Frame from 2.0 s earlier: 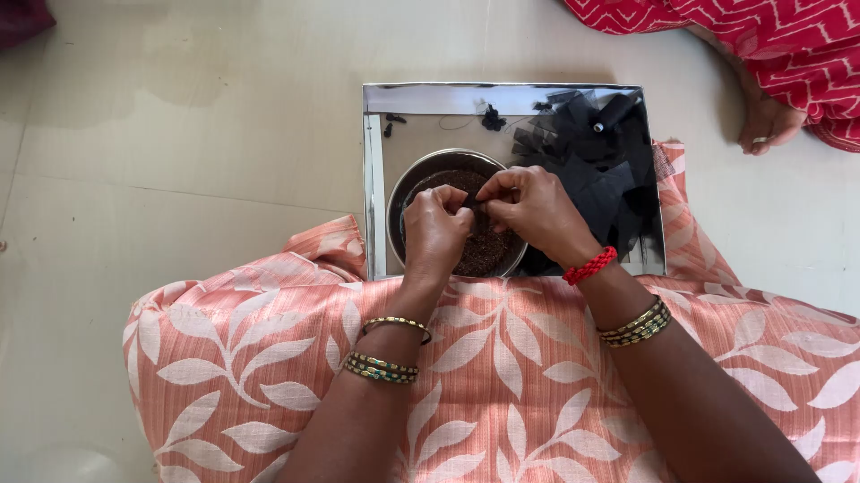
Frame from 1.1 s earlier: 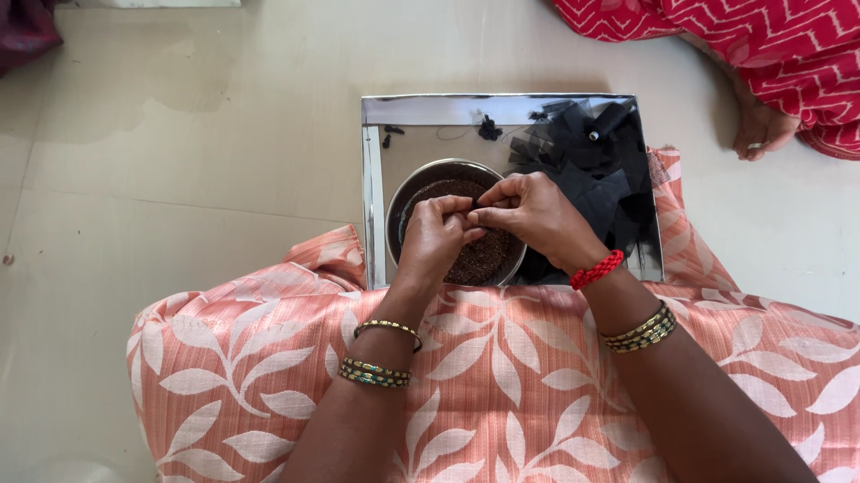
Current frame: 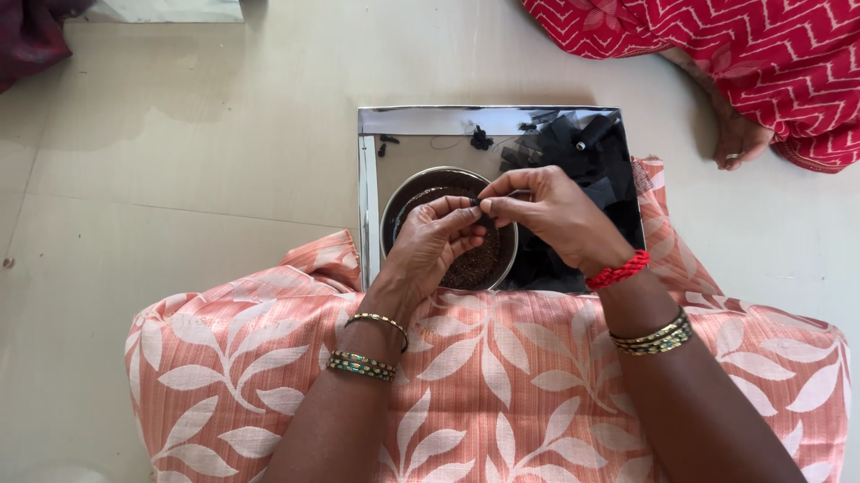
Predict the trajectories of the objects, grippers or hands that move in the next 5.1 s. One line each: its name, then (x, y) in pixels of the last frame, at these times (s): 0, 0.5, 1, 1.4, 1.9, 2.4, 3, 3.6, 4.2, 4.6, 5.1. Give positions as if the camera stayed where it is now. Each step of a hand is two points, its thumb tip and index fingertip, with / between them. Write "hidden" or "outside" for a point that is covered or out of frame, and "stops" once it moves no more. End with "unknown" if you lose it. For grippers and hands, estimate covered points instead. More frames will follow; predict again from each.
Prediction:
small black fabric square: (481, 209) (485, 205) (491, 211) (490, 208) (486, 210) (465, 223) (459, 223) (469, 214) (475, 214) (487, 224) (622, 219)
left hand: (473, 208)/(476, 205) (471, 202)/(475, 196) (476, 203)/(483, 198) (476, 205)/(488, 195) (476, 208)/(479, 200) (462, 227)/(461, 223) (461, 232)/(455, 226) (461, 216)/(455, 199) (466, 225)/(459, 227) (463, 235)/(465, 228) (467, 233)/(464, 229)
right hand: (487, 205)/(480, 206) (494, 205)/(484, 196) (496, 201)/(486, 202) (496, 197)/(485, 202) (494, 204)/(488, 199) (472, 223)/(468, 222) (468, 229)/(467, 213) (477, 224)/(474, 204) (488, 205)/(486, 195) (502, 223)/(497, 211) (641, 220)/(637, 214)

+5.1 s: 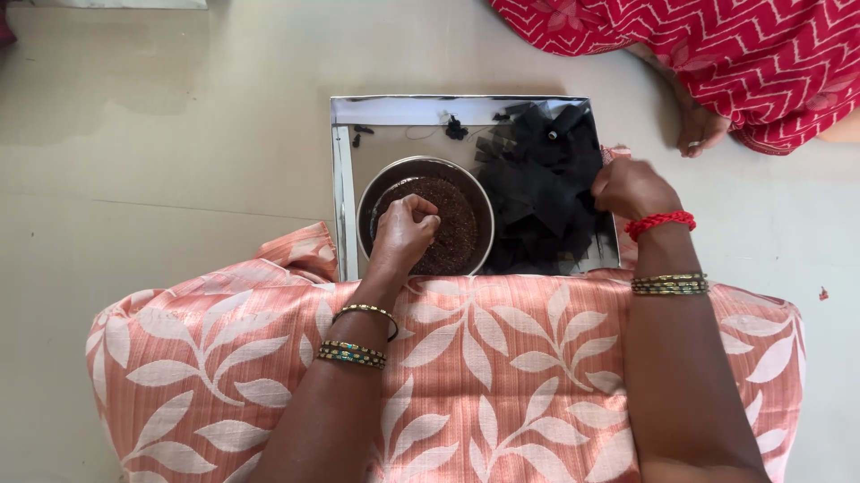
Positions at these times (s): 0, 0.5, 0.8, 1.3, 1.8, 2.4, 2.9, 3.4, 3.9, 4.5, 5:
small black fabric square: hidden (575, 177) (586, 169) (501, 177) (412, 184) (417, 186) (424, 202) (439, 209) (442, 202) (447, 200) (451, 201)
left hand: (436, 218)/(432, 214) (440, 218)/(437, 214) (442, 217)/(439, 213) (453, 194)/(460, 195) (401, 166)/(400, 166) (405, 174)/(411, 170) (414, 188)/(424, 186) (438, 195)/(448, 190) (437, 190)/(449, 186) (440, 187)/(453, 184) (445, 197)/(453, 189)
right hand: (604, 200)/(600, 193) (589, 167)/(592, 158) (604, 167)/(615, 157) (523, 155)/(516, 153) (449, 194)/(447, 184) (443, 219)/(445, 218) (451, 197)/(455, 192) (445, 200)/(443, 192) (447, 197)/(445, 186) (458, 192)/(452, 184) (455, 194)/(454, 193)

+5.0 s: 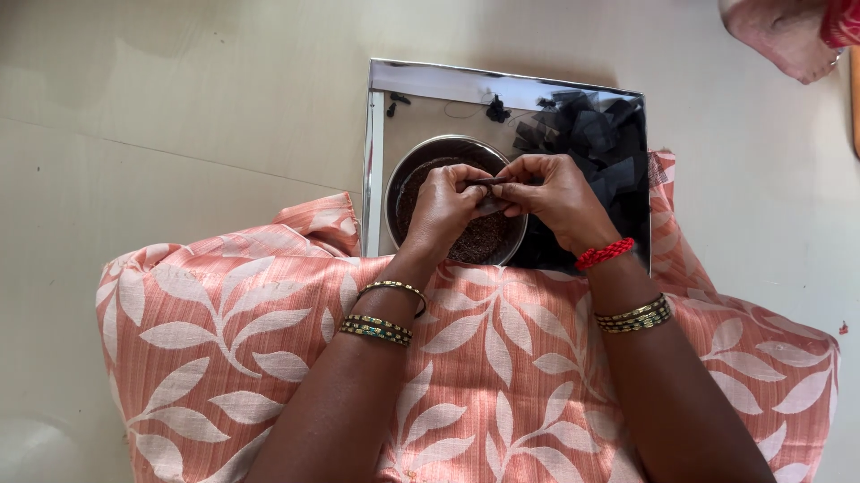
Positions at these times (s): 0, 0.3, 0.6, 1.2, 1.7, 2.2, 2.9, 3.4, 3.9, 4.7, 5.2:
small black fabric square: (490, 193) (491, 192) (492, 189) (492, 190) (491, 188) (489, 189) (502, 187) (503, 188) (510, 180) (517, 191) (518, 187)
left hand: (484, 188)/(493, 181) (487, 183)/(492, 179) (481, 185)/(481, 185) (479, 187)/(482, 185) (483, 181)/(484, 183) (478, 190)/(500, 180) (496, 188)/(500, 180) (496, 185)/(500, 181) (497, 182)/(498, 174) (505, 187)/(510, 180) (512, 193)/(511, 179)
right hand: (498, 187)/(496, 185) (500, 185)/(496, 183) (502, 184)/(496, 181) (499, 184)/(490, 177) (498, 183)/(492, 181) (493, 191)/(492, 188) (513, 187)/(504, 189) (509, 184)/(500, 188) (511, 196)/(503, 172) (523, 184)/(516, 184) (529, 183)/(518, 181)

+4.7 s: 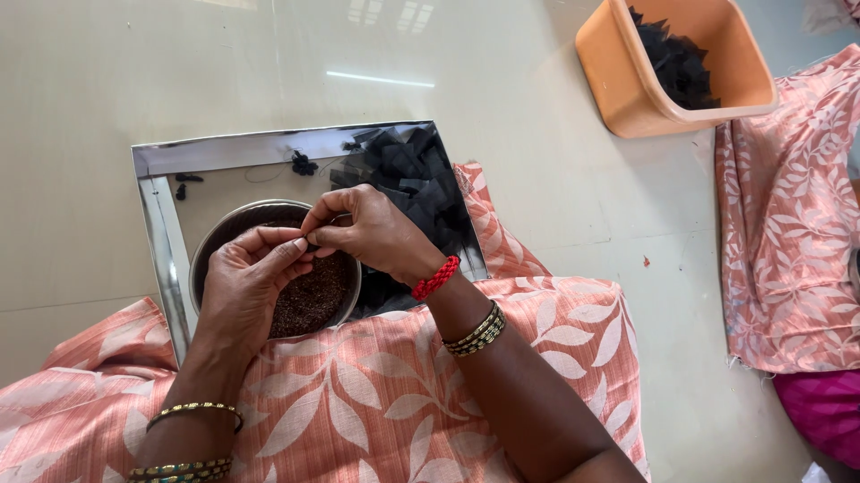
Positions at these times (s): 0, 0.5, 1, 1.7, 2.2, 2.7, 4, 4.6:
small black fabric square: (310, 243) (309, 239) (315, 236) (311, 238) (306, 232) (309, 240) (311, 232) (326, 234)
left hand: (297, 242)/(303, 233) (304, 247)/(303, 232) (304, 241)/(309, 233) (307, 241)/(312, 232) (295, 235)/(302, 225) (294, 238)/(303, 232) (301, 236)/(296, 215) (320, 240)/(315, 228)
right hand: (310, 236)/(307, 237) (316, 233)/(306, 233) (316, 247)/(305, 238) (316, 236)/(310, 237) (311, 235)/(302, 230) (312, 250)/(296, 230) (320, 237)/(311, 229) (331, 236)/(333, 236)

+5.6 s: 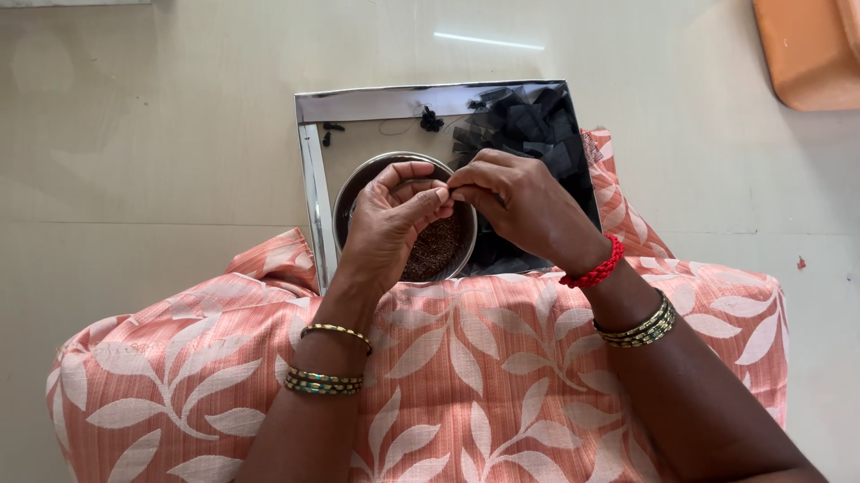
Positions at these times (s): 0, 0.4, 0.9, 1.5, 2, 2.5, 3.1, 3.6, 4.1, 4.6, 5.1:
small black fabric square: (449, 192) (468, 192) (445, 197) (464, 192) (458, 189) (462, 196) (461, 187) (457, 178) (454, 179) (456, 179) (455, 170)
left hand: (438, 189)/(433, 171) (464, 197)/(458, 186) (434, 191)/(426, 175) (459, 197)/(452, 183) (443, 191)/(425, 164) (452, 193)/(441, 168) (451, 187)/(430, 156) (440, 178)/(442, 161) (446, 184)/(443, 159) (445, 179)/(443, 165) (445, 179)/(450, 165)
right hand: (457, 195)/(452, 181) (472, 187)/(472, 199) (451, 204)/(441, 186) (469, 193)/(473, 198) (466, 188)/(455, 181) (463, 195)/(469, 190) (467, 187)/(463, 182) (470, 178)/(468, 171) (468, 177)/(468, 170) (468, 176)/(470, 169) (465, 171)/(469, 165)

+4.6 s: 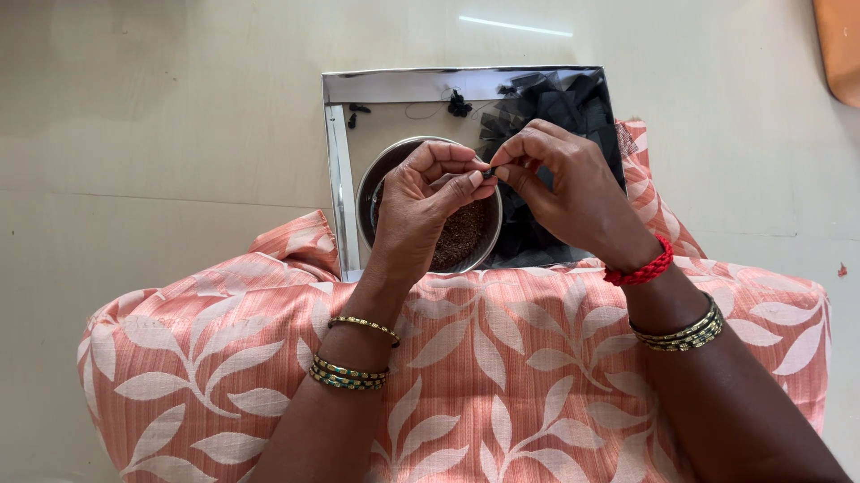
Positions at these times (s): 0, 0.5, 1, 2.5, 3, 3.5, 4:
left hand: (476, 173)/(474, 159) (476, 174)/(482, 158) (474, 167)/(482, 160) (473, 164)/(487, 157) (476, 167)/(480, 162) (482, 172)/(489, 159) (486, 178)/(490, 170)

